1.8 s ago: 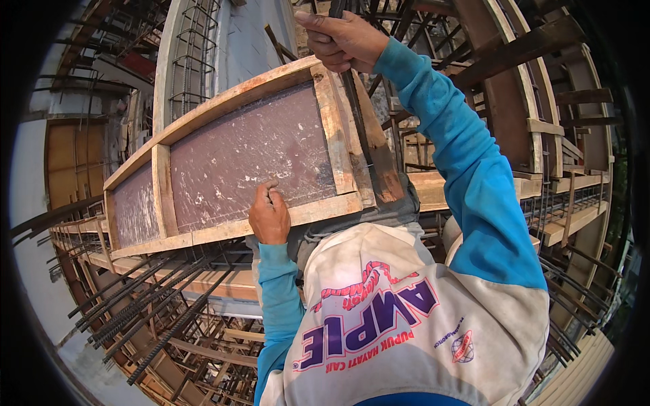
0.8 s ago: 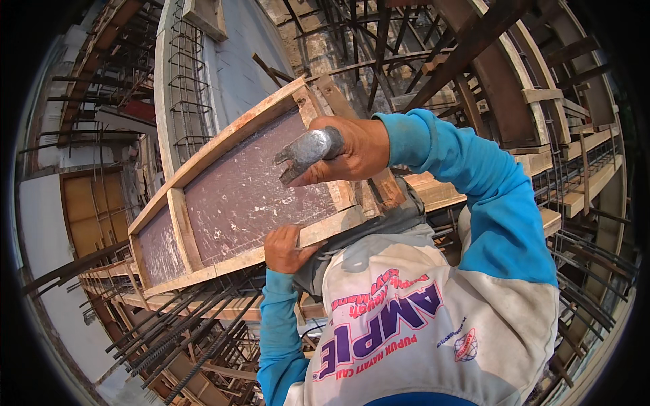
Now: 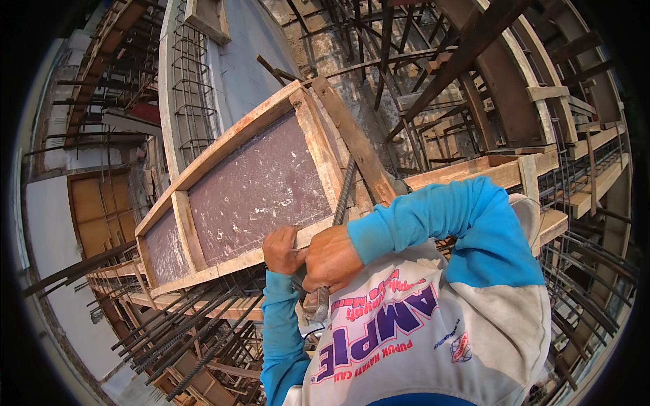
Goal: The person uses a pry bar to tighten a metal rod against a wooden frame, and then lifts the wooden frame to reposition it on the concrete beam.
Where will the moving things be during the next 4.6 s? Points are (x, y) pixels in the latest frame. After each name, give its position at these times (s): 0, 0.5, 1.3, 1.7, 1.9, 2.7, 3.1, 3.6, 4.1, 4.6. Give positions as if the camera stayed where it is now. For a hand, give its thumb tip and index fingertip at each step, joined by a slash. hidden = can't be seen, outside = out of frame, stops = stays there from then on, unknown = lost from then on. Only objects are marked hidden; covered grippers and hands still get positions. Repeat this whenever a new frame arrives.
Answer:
wooden formwork panel with maroon plywood face: (239, 195) (239, 196) (240, 200) (239, 195) (238, 195) (234, 204) (230, 208) (233, 205) (236, 203) (232, 198)
hooked steel rebar pry bar: (333, 233) (349, 226) (364, 178) (337, 195) (359, 119) (308, 127) (296, 207) (309, 180) (370, 82) (313, 153)
short brown wooden slat: (353, 137) (353, 137) (353, 137) (353, 137) (353, 137) (353, 137) (353, 137) (353, 137) (353, 137) (319, 112)
left hand: (317, 246)/(300, 229) (322, 241)/(302, 226) (320, 242)/(300, 231) (322, 242)/(302, 228) (327, 238)/(306, 224) (329, 240)/(307, 227) (320, 239)/(308, 230) (326, 240)/(306, 228) stops
right hand: (338, 290)/(331, 281) (340, 286)/(352, 265) (348, 213)/(363, 202) (317, 211)/(337, 199) (332, 118)/(353, 135) (294, 121)/(330, 130) (286, 259)/(284, 247) (297, 227)/(296, 217) (375, 53)/(390, 79) (301, 168)/(299, 162)

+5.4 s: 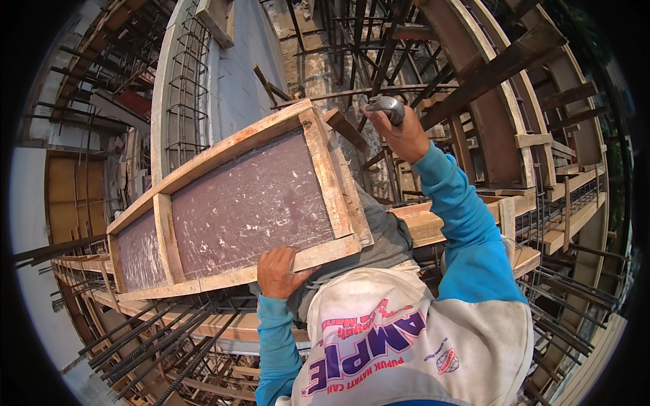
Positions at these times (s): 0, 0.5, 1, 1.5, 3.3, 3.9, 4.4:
hooked steel rebar pry bar: (374, 114) (418, 173) (340, 203) (351, 181) (377, 158) (368, 168) (420, 145)
right hand: (372, 116)/(368, 118) (480, 189)/(449, 195) (344, 258)/(347, 244) (360, 224)/(359, 207) (393, 203)/(390, 198) (385, 218)/(381, 211) (412, 159)/(409, 180)

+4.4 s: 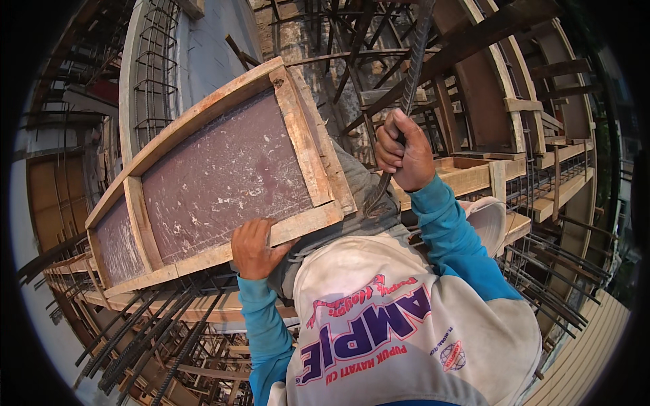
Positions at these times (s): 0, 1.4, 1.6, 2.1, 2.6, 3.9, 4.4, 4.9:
wooden formwork panel with maroon plywood face: (203, 178) (204, 183) (197, 193) (182, 210) (179, 215) (180, 216) (198, 194) (207, 191)
hooked steel rebar pry bar: (408, 96) (430, 169) (432, 177) (424, 166) (427, 147) (347, 125) (409, 152) (409, 151)
right hand: (399, 111)/(397, 136) (514, 115)/(501, 144) (519, 125)/(506, 154) (494, 113)/(487, 138) (492, 90)/(486, 116) outside/(458, 11) (485, 107)/(469, 124) (471, 96)/(458, 111)

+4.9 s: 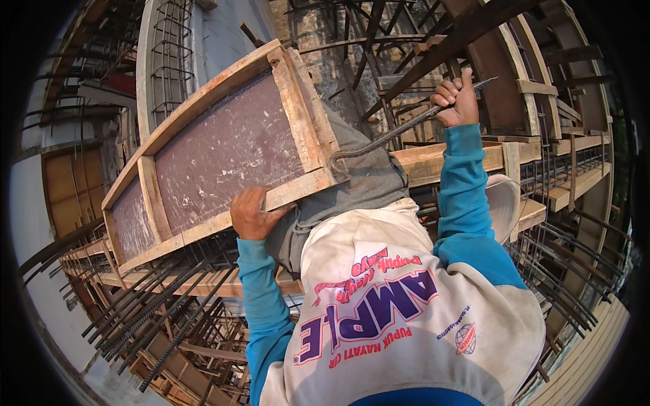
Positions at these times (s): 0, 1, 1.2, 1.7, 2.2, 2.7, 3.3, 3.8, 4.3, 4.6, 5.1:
wooden formwork panel with maroon plywood face: (213, 159) (214, 159) (211, 161) (210, 161) (209, 158) (192, 171) (202, 165) (205, 159) (201, 162) (202, 164) (194, 179)
hooked steel rebar pry bar: (411, 123) (409, 102) (402, 110) (389, 99) (363, 92) (255, 85) (370, 58) (392, 98) (400, 98) (394, 92) (383, 87)
right hand: (472, 67)/(460, 82) (469, 48)/(462, 66) (460, 49)/(454, 69) (416, 24)/(419, 44) (363, 20)/(368, 33) (215, 51)/(234, 66) outside (454, 28)/(429, 41) (476, 26)/(449, 45) (488, 15)/(449, 42) outside/(430, 27)

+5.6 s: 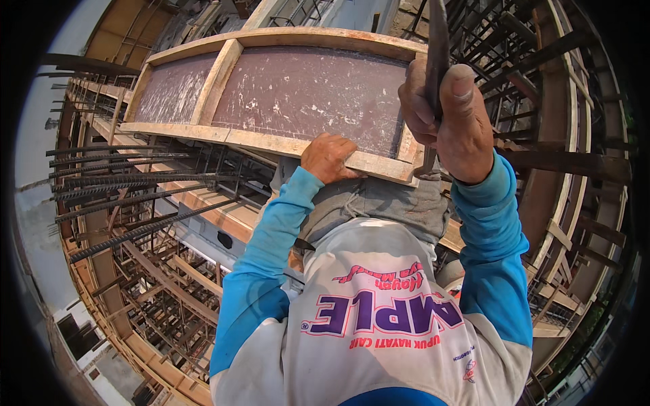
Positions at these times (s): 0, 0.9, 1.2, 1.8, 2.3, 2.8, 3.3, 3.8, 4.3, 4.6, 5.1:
wooden formwork panel with maroon plywood face: (279, 91) (334, 84) (345, 88) (348, 89) (350, 96) (345, 91) (332, 76) (306, 61) (289, 72) (268, 84) (267, 77)
hooked steel rebar pry bar: (435, 86) (556, 195) (568, 286) (542, 316) (530, 346) (493, 295) (497, 300) (527, 291) stops
left hand: (364, 173)/(358, 151) (360, 177)/(354, 151) (359, 172)/(356, 146) (356, 171)/(353, 143) (355, 169)/(352, 143) (357, 172)/(353, 145) (365, 180)/(356, 151) (380, 167)/(375, 135) outside/(573, 319) (254, 372)/(280, 135) (240, 129)/(243, 134)
right hand: (496, 89)/(450, 122) (587, 188)/(556, 193) (610, 290)/(589, 281) (567, 346)/(559, 330) (569, 374)/(563, 358) (524, 299)/(513, 303) (540, 291)/(547, 311) (427, 105)/(446, 92) (413, 120)/(418, 101) (421, 112)/(440, 96) (448, 89)/(444, 98)

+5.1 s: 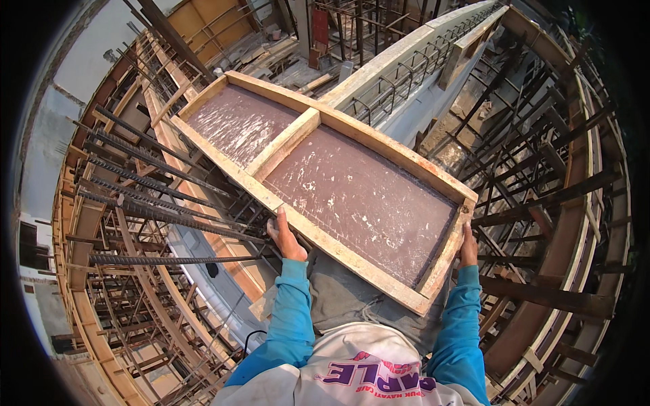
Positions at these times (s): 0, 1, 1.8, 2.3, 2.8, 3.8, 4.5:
wooden formwork panel with maroon plywood face: (323, 178) (296, 116) (291, 125) (288, 101) (290, 94) (300, 105) (300, 105)
left hand: (280, 211)/(277, 211) (290, 201)/(300, 192) (295, 167)/(292, 168) (293, 157)/(304, 153) (319, 130)/(306, 121) (300, 243)/(297, 233) (309, 250)/(305, 245)
right hand: (468, 224)/(461, 229) (503, 157)/(503, 150) (457, 149)/(449, 155) (436, 91)/(442, 94) (398, 102)/(403, 98) (526, 246)/(533, 246) (386, 195)/(402, 181)

